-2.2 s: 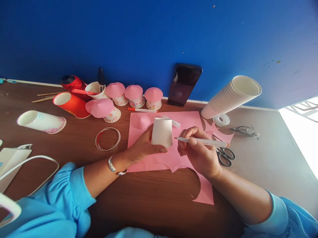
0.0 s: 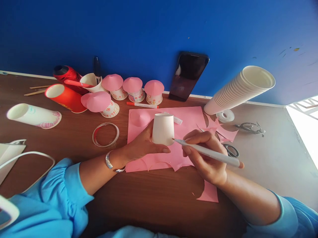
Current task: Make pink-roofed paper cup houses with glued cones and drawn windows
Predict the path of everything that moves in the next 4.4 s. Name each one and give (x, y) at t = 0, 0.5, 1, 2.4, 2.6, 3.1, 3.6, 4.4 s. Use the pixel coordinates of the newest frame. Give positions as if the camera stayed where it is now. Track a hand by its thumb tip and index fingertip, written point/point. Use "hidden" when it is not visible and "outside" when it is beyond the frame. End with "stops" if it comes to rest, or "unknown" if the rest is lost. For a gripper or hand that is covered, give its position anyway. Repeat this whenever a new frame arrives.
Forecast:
small white paper cup: (163, 130) (164, 130) (164, 130) (163, 132) (164, 133) (165, 133) (164, 133) (168, 134)
white marker with orange tip: (208, 152) (203, 164) (202, 164) (216, 139) (215, 142) (211, 144) (211, 144) (192, 139)
left hand: (175, 152)/(176, 123) (178, 156)/(178, 123) (179, 156)/(179, 124) (161, 145)/(173, 129) (161, 146)/(173, 131) (162, 147)/(172, 135) (163, 148)/(173, 133) (174, 156)/(170, 122)
right hand: (184, 147)/(187, 148) (179, 154)/(181, 155) (180, 153)/(181, 155) (196, 135)/(196, 135) (192, 139)/(193, 137) (188, 140)/(191, 137) (188, 141)/(191, 138) (172, 147)/(179, 125)

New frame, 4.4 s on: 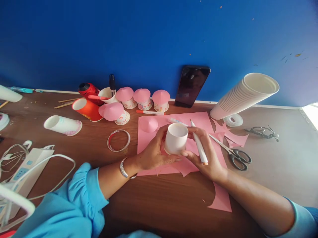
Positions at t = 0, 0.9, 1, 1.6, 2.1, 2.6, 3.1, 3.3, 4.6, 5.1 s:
small white paper cup: (176, 139) (176, 140) (176, 140) (174, 142) (174, 143) (173, 143) (177, 142) (180, 144) (168, 137) (171, 138)
white marker with orange tip: (199, 143) (196, 143) (196, 143) (195, 144) (194, 144) (193, 144) (198, 143) (204, 143) (209, 148) (208, 148)
pink-roofed paper cup house: (126, 97) hidden hidden (137, 96) (138, 95) (134, 96) (128, 98) stops
left hand: (183, 160)/(178, 128) (147, 106)/(141, 82) (146, 105)/(143, 84) (136, 102)/(136, 77) (139, 103)/(139, 81) (143, 105)/(144, 83) (166, 144)/(165, 122) (170, 140)/(182, 135) (165, 137)/(175, 136) (175, 155)/(181, 138)
right hand: (180, 151)/(186, 131) (178, 149)/(185, 133) (178, 150)/(183, 133) (177, 150)/(181, 134) (177, 150)/(181, 134) (176, 151)/(181, 134) (180, 152)/(185, 133) (185, 153)/(189, 133) (198, 146)/(193, 145) (195, 147)/(192, 147)

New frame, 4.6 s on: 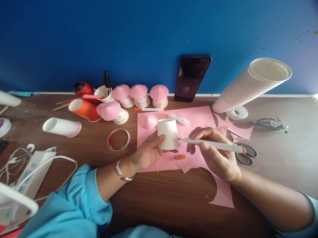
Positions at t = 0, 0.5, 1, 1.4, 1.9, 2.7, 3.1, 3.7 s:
white marker with orange tip: (212, 145) (210, 144) (211, 145) (215, 149) (215, 151) stops
left hand: (165, 135)/(175, 134) (175, 153)/(182, 135) (176, 155)/(179, 138) (174, 152)/(178, 137) (178, 153)/(181, 135) (179, 154)/(180, 139) (179, 155)/(179, 140) (179, 156)/(179, 133)
right hand: (200, 143)/(194, 142) (196, 144)/(193, 144) (198, 146)/(194, 143) (197, 148)/(195, 146) (195, 148)/(195, 145) (194, 149)/(193, 145) (194, 147)/(193, 144) (193, 147)/(191, 146)

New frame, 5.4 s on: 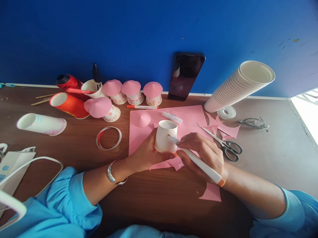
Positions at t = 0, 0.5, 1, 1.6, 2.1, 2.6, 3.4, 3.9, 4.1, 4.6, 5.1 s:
white marker with orange tip: (196, 159) (197, 158) (199, 156) (202, 150) (202, 150) (202, 150) (202, 152) (194, 167) (193, 166) stops
right hand: (180, 149)/(178, 148) (180, 148)/(178, 147) (184, 145)/(180, 145) (186, 141)/(183, 141) (186, 141)/(183, 140) (186, 141)/(184, 141) (185, 144)/(183, 145) (177, 153)/(175, 150) (177, 152)/(174, 149) stops

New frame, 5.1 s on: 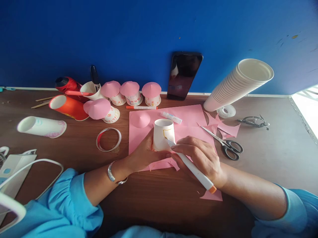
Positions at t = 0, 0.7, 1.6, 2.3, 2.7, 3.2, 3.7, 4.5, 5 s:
white marker with orange tip: (190, 165) (194, 158) (200, 150) (198, 152) (195, 170) (191, 168) (195, 161) (196, 156) (199, 156)
left hand: (177, 154)/(173, 136) (171, 153)/(172, 136) (170, 153)/(172, 137) (169, 153)/(171, 136) (175, 154)/(172, 137) (177, 158)/(173, 139) (175, 155)/(174, 136) (172, 154)/(172, 135) (172, 154)/(172, 133)
right hand: (176, 152)/(172, 150) (179, 147)/(175, 145) (183, 142)/(181, 142) (181, 143)/(180, 144) (179, 155)/(175, 154) (176, 155)/(171, 151) (179, 149)/(177, 149) (181, 145)/(178, 143) (182, 145)/(179, 144)

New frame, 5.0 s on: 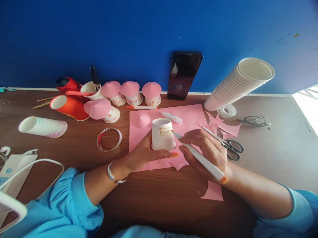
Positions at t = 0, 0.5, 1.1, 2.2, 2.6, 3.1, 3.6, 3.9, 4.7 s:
small white paper cup: (162, 135) (163, 135) (164, 136) (163, 136) (161, 135) (170, 130) (165, 134) (168, 133) (149, 135)
white marker with orange tip: (199, 156) (200, 157) (199, 158) (200, 163) (193, 132) (198, 130) (196, 132) (199, 131) (207, 133)
left hand: (172, 154)/(172, 133) (173, 155)/(172, 134) (175, 156)/(175, 132) (174, 156)/(172, 134) (162, 152)/(170, 132) (164, 152)/(161, 124) (163, 149)/(161, 129) (162, 147)/(168, 131) (137, 136)/(161, 138)
right hand: (182, 144)/(180, 144) (183, 145)/(180, 144) (181, 147)/(179, 144) (184, 153)/(180, 149) (173, 162)/(181, 114) (178, 142)/(183, 115) (171, 151)/(186, 115) (176, 146)/(190, 116) (184, 141)/(200, 109)

